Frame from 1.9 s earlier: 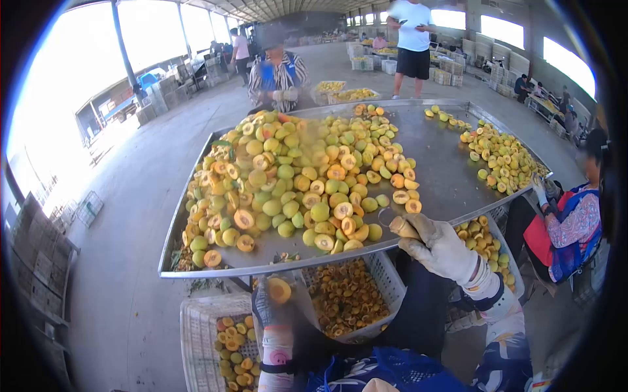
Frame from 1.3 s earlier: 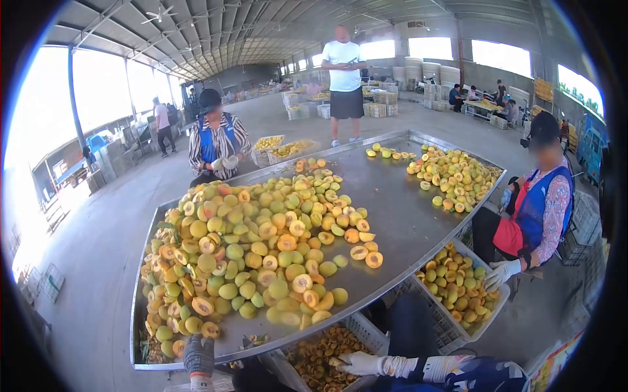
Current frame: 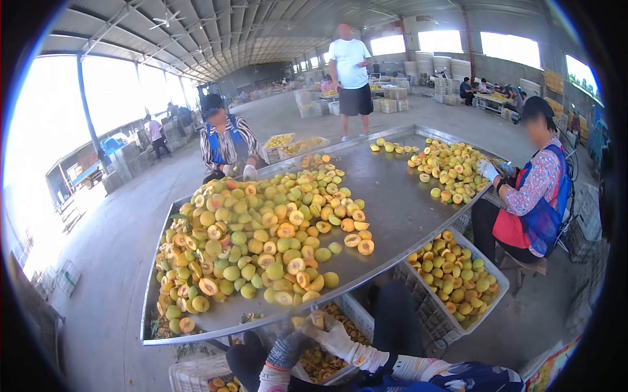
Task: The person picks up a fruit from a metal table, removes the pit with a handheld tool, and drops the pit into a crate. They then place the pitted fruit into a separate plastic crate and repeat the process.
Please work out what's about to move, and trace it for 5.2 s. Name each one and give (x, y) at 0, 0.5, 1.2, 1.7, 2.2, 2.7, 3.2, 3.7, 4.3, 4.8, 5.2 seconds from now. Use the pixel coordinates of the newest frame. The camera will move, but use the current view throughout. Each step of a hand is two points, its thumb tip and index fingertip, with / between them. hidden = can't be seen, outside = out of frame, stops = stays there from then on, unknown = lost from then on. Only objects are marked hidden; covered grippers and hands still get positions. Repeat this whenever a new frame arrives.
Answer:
wooden-handled pitting tool: (316, 320) (317, 323) (323, 332) (316, 319) (302, 315) (316, 307) (295, 313) (301, 319) (314, 326) (334, 350) (332, 348)
yellow-orange peach half: (299, 322) (305, 328) (317, 329) (277, 322) (295, 314) (278, 314) (283, 310) (292, 310) (311, 312) hidden hidden
left hand: (301, 326)/(299, 313) (299, 325)/(298, 319) (309, 321)/(310, 315) (254, 316)/(271, 308) (298, 318)/(292, 311) (258, 311)/(273, 302) (278, 307)/(274, 297) (280, 304)/(285, 300) (297, 302)/(307, 299) (198, 374)/(185, 367) (181, 289)/(169, 284)
right hand: (305, 330)/(303, 320) (309, 329)/(310, 323) (318, 338)/(320, 332) (318, 330)/(321, 327) (296, 325)/(299, 310) (312, 321)/(316, 311) (297, 322)/(301, 312) (297, 326)/(300, 326) (313, 321)/(312, 339) (333, 354)/(335, 350) (327, 352)/(328, 349)

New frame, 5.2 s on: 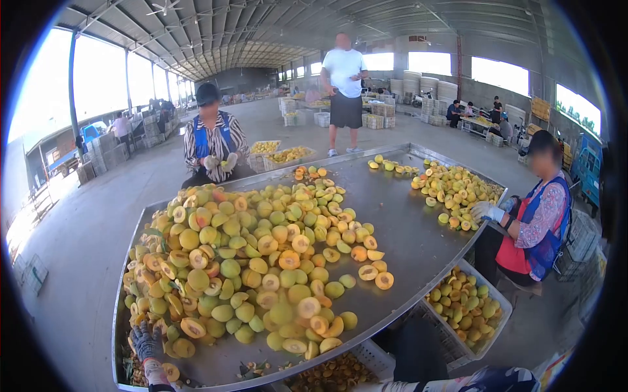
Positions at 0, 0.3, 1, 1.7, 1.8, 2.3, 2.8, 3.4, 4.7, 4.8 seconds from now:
wooden-handled pitting tool: outside outside outside (372, 385) (365, 391) (365, 373) (371, 373) (359, 369) (353, 372) (353, 379)
yellow-green peach: hidden hidden hidden outside outside (348, 387) (356, 381) (339, 374) (314, 378) (321, 382)
left hand: (158, 332)/(142, 323) (165, 320)/(148, 313) (230, 362)/(216, 344) outside/(321, 387) outside/(329, 382) outside/(338, 379) (366, 387)/(346, 374) (334, 382)/(322, 367) (284, 378)/(304, 366) (287, 379)/(309, 368)
right hand: outside outside outside outside/(364, 384) outside/(357, 383) (357, 390)/(349, 373) (367, 374)/(363, 385) (344, 381)/(339, 366) (357, 379)/(357, 373) (355, 387)/(355, 378)

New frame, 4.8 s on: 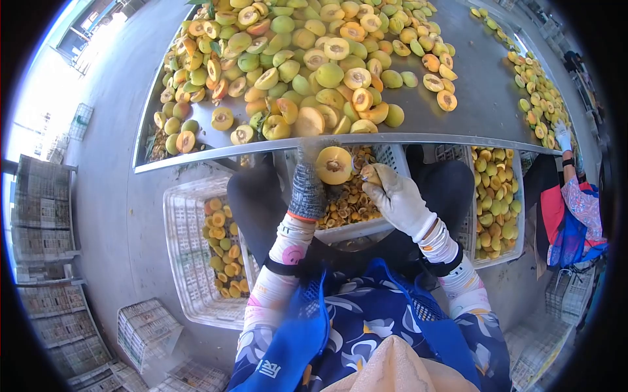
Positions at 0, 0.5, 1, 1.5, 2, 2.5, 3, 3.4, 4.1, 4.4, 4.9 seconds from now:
wooden-handled pitting tool: (369, 174) (346, 182) (346, 181) (348, 190) (348, 201) (355, 212) (354, 191) (366, 195) (371, 200) (382, 189) (369, 216)
yellow-green peach: (334, 165) (336, 174) (333, 166) (346, 176) (348, 181) (357, 189) (255, 200) hidden hidden hidden hidden
pale yellow-green peach half: (241, 135) (241, 135) (241, 135) (241, 135) (241, 135) (241, 135) (241, 135) (241, 135) (240, 124) (297, 129) (344, 193)
left hand: (297, 144)/(328, 143) (324, 161)/(318, 141) (328, 169)/(323, 148) (339, 171)/(344, 157) (347, 176)/(352, 159) (362, 192)/(363, 173) (225, 187)/(247, 175) (218, 151)/(207, 144) (238, 122)/(229, 115) (284, 130)/(294, 117) (299, 160)/(341, 162)
right hand: (367, 186)/(372, 176) (350, 198)/(360, 186) (342, 189)/(348, 187) (344, 195)/(347, 207) (348, 197)/(347, 214) (366, 202)/(352, 224) (356, 191)/(353, 202) (357, 197)/(370, 192) (365, 205)/(368, 201) (380, 197)/(378, 202) (366, 231)/(376, 220)

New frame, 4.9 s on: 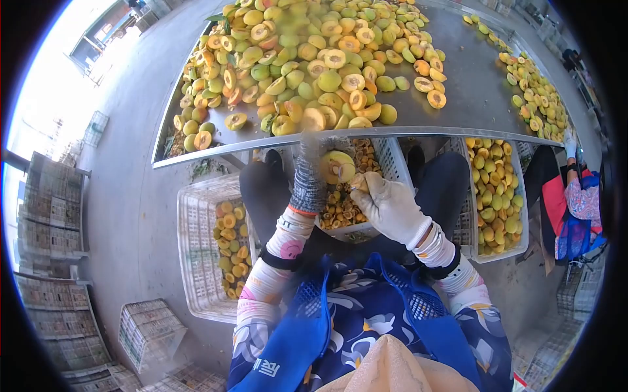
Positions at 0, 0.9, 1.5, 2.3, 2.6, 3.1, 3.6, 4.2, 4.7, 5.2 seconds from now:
wooden-handled pitting tool: (357, 181) (340, 176) (351, 193) (369, 195) (362, 203) (351, 175) (336, 156) (342, 167) (354, 189) (352, 178)
pale yellow-green peach half: (338, 168) (334, 162) (347, 176) hidden hidden hidden hidden hidden hidden hidden
orange peach half: (202, 140) (202, 140) (202, 140) (202, 140) (199, 133) (265, 126) (324, 143) (330, 146) hidden hidden
left hand: (299, 138)/(335, 144) (322, 155)/(322, 140) (355, 168)/(358, 162) (190, 166)/(180, 161) (217, 134)/(208, 127) (238, 116)/(260, 110) (319, 139)/(312, 125) (315, 138)/(312, 124) (239, 119)/(224, 120) (235, 121)/(244, 112)
right hand: (355, 195)/(364, 185) (338, 185)/(345, 187) (357, 178)/(349, 202) (364, 197)/(373, 195) (355, 202)/(367, 199) (347, 177)/(352, 178) (334, 162)/(341, 165) (351, 158)/(338, 180) (351, 190)/(362, 190) (346, 180)/(354, 182)

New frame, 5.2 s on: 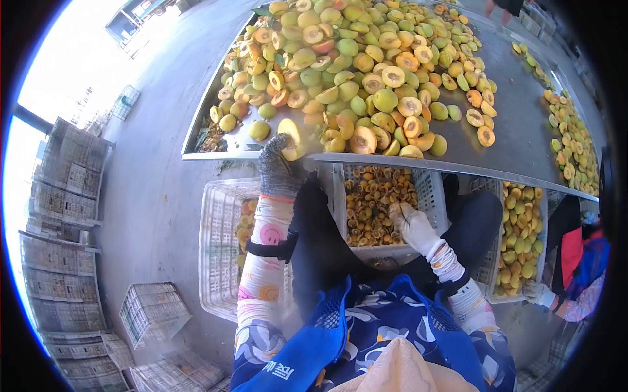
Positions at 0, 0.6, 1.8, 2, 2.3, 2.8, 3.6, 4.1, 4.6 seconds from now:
wooden-handled pitting tool: (396, 213) (377, 199) (407, 215) (401, 214) (406, 225) (382, 197) (385, 199) (389, 215) (392, 221)
yellow peach half: (290, 139) (374, 180) (331, 163) hidden hidden hidden hidden hidden hidden
green-skinned peach half: (259, 130) (259, 130) (259, 130) (259, 130) (259, 125) (343, 164) (383, 182) (392, 194) (387, 189)
left hand: (287, 137)/(297, 126) (364, 184)/(362, 156) (329, 156)/(332, 148) (256, 180)/(249, 174) (261, 130)/(252, 118) (324, 149)/(342, 146) (377, 178)/(380, 163) (389, 191)/(394, 179) (369, 177)/(384, 174)
right hand: (392, 214)/(397, 216) (375, 210)/(388, 207) (419, 204)/(402, 227) (393, 215)/(399, 219) (398, 224)/(407, 225) (385, 203)/(386, 208) (381, 200)/(383, 210) (392, 203)/(385, 224) (406, 211)/(390, 234)

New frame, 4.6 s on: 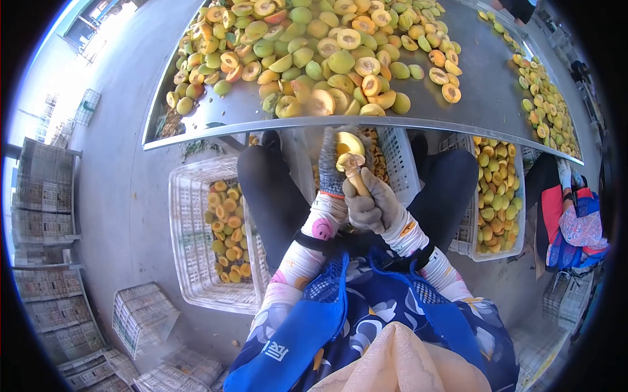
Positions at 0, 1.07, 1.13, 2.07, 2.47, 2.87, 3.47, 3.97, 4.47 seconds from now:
wooden-handled pitting tool: (356, 177) (373, 137) (372, 123) (387, 103) (379, 88) (356, 151) (346, 169) (380, 166) (373, 176)
yellow peach half: (289, 108) (295, 96) (308, 99) (352, 124) (310, 123) (341, 142) (345, 149) (268, 149) hidden
round yellow peach half: hidden hidden hidden (362, 105) (361, 86) stops
left hand: (328, 137)/(344, 133) (304, 107)/(289, 92) (312, 105)/(293, 87) (331, 101)/(351, 100) (280, 106)/(312, 104) (332, 134)/(332, 119) (342, 149)/(344, 130) (249, 138)/(263, 133) (274, 106)/(264, 90)
right hand: (370, 165)/(355, 191) (360, 143)/(359, 145) (359, 127)/(360, 127) (358, 115)/(373, 87) (368, 101)/(374, 81) (353, 163)/(359, 159) (347, 159)/(341, 181) (382, 163)/(370, 177) (368, 178)/(378, 178)

